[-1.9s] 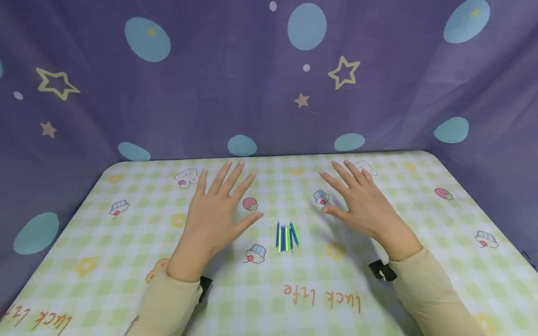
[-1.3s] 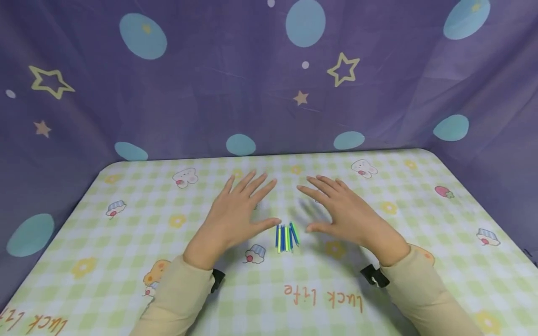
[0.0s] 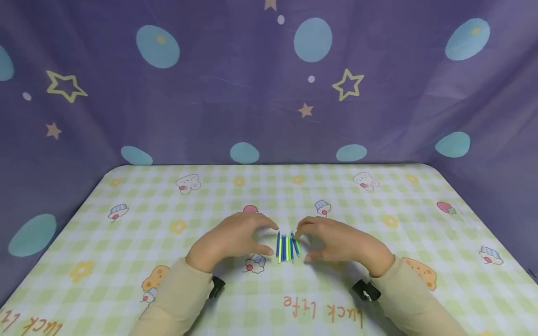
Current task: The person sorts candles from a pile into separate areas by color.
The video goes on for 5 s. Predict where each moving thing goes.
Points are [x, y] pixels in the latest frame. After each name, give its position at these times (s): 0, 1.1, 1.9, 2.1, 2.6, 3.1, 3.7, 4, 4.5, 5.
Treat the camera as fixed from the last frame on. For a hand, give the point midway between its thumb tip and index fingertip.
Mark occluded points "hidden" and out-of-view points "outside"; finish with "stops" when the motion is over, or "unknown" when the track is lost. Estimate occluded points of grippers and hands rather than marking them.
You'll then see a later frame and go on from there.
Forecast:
green candle: [299, 245] [302, 247] [316, 224] [322, 216] [333, 207] [331, 210] [336, 213] stops
green candle: [290, 248] [290, 248] [290, 248] [290, 248] [290, 248] [290, 248] [287, 250] [294, 233] [308, 215] [330, 217]
left hand: [269, 242] [284, 239] [280, 244] [280, 245] [277, 247] [278, 248] [279, 245] [282, 230] [296, 213] [320, 214]
right hand: [294, 250] [301, 244] [315, 223] [321, 215] [332, 208] [329, 213] [332, 208] [326, 213] [308, 245] [298, 249]

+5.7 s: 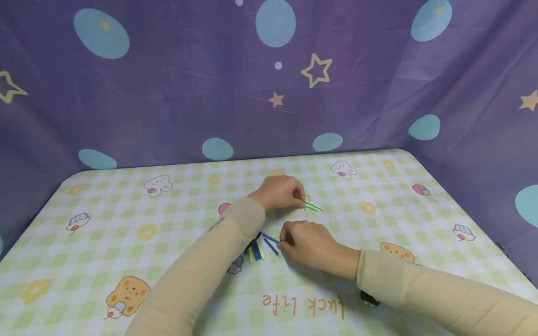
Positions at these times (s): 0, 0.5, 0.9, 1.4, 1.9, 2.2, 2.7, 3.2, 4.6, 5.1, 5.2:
blue candle: [272, 240] [271, 242] [273, 223] [271, 200] stops
blue candle: [272, 248] [272, 248] [272, 248] [272, 248] [275, 250] [275, 249] [271, 233] [262, 200] [266, 199] [270, 200] [270, 200]
blue candle: [258, 249] [258, 249] [258, 249] [258, 249] [258, 249] [258, 249] [258, 249] [258, 249] [252, 248] [251, 239] [252, 236]
left hand: [298, 205] [276, 206] [259, 224] [263, 246] [263, 249] [263, 248] [261, 233] [251, 202] [250, 197] [226, 221] [222, 226]
right hand: [276, 245] [277, 244] [277, 223] [273, 199] [273, 199] [276, 200] [276, 218] [261, 243] [254, 258] [256, 247] [256, 243]

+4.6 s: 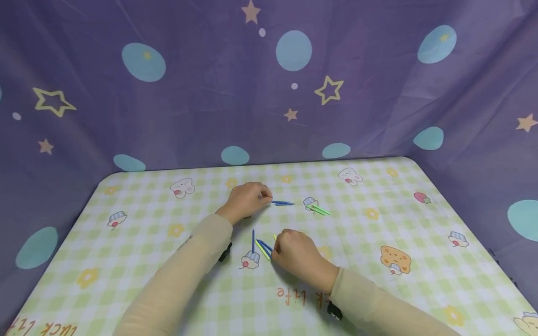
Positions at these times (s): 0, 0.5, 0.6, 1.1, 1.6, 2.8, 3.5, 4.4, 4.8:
blue candle: [268, 246] [267, 239] [268, 236] [276, 224] [281, 212] [283, 207] stops
blue candle: [253, 242] [253, 242] [253, 242] [235, 236] [234, 236] [235, 235] [252, 211] [275, 192] [282, 198]
left hand: [266, 200] [245, 222] [241, 226] [231, 238] [226, 243] [222, 240] [241, 214] [266, 193] [273, 198]
right hand: [270, 255] [272, 245] [272, 242] [279, 228] [284, 215] [287, 206] [288, 209] [264, 245] [260, 249]

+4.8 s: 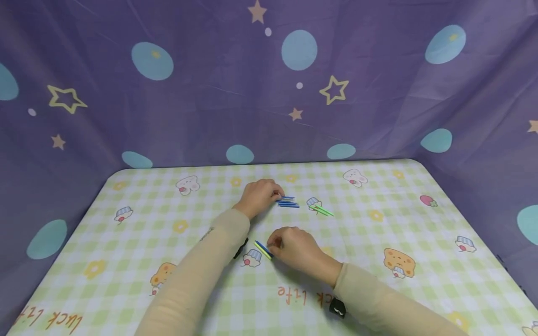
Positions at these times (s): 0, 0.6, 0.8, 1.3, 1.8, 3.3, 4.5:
blue candle: [264, 248] [263, 248] [262, 247] [261, 246] [266, 238] [288, 196] [286, 199]
left hand: [276, 197] [277, 199] [278, 199] [276, 197] [261, 201] [249, 257] [246, 256]
right hand: [263, 248] [262, 251] [264, 252] [263, 252] [268, 243] [290, 197] [284, 198]

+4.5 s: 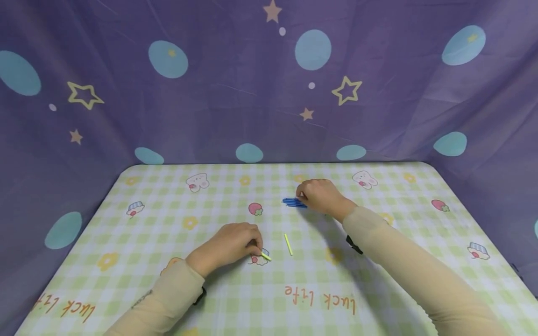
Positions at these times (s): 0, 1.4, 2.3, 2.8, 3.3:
yellow candle: [263, 255] [244, 200] [242, 203] stops
yellow candle: [288, 245] [286, 238] [283, 241] [271, 223] [250, 212]
left hand: [254, 254] [237, 199] [235, 203] [231, 203] [227, 210]
right hand: [293, 197] [280, 246] [283, 246] [270, 225] [249, 211]

